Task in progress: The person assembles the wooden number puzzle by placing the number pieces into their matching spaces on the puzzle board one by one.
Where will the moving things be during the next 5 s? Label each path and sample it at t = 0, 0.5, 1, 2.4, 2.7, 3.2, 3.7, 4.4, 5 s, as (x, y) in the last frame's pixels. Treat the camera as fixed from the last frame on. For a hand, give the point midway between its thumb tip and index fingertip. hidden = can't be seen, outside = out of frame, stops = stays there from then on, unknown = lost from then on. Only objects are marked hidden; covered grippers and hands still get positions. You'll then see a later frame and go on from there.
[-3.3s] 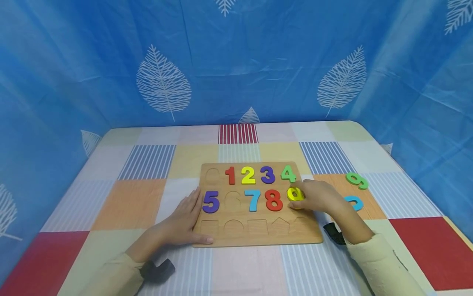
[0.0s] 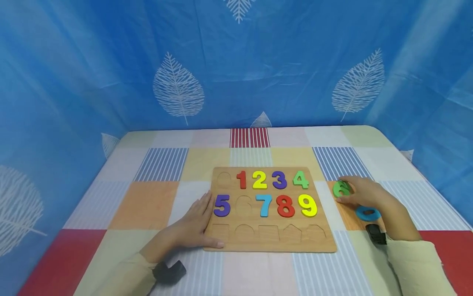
green number 6 piece: (341, 189) (332, 186) (283, 186) (244, 206) stops
right hand: (340, 190) (330, 187) (281, 188) (241, 208) (241, 209) (241, 209) (243, 209) (295, 201) (364, 210)

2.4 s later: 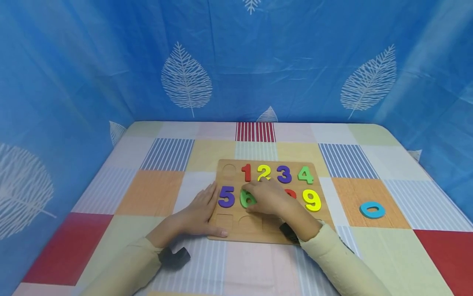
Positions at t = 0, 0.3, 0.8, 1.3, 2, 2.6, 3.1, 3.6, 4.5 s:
blue number 0 piece: (372, 210) (372, 210) (372, 210) (372, 210) (372, 210) (373, 209) (340, 185) (255, 163) (227, 172)
right hand: (245, 201) (245, 201) (245, 202) (246, 202) (298, 196) (368, 208) (337, 185) (253, 164) (225, 173)

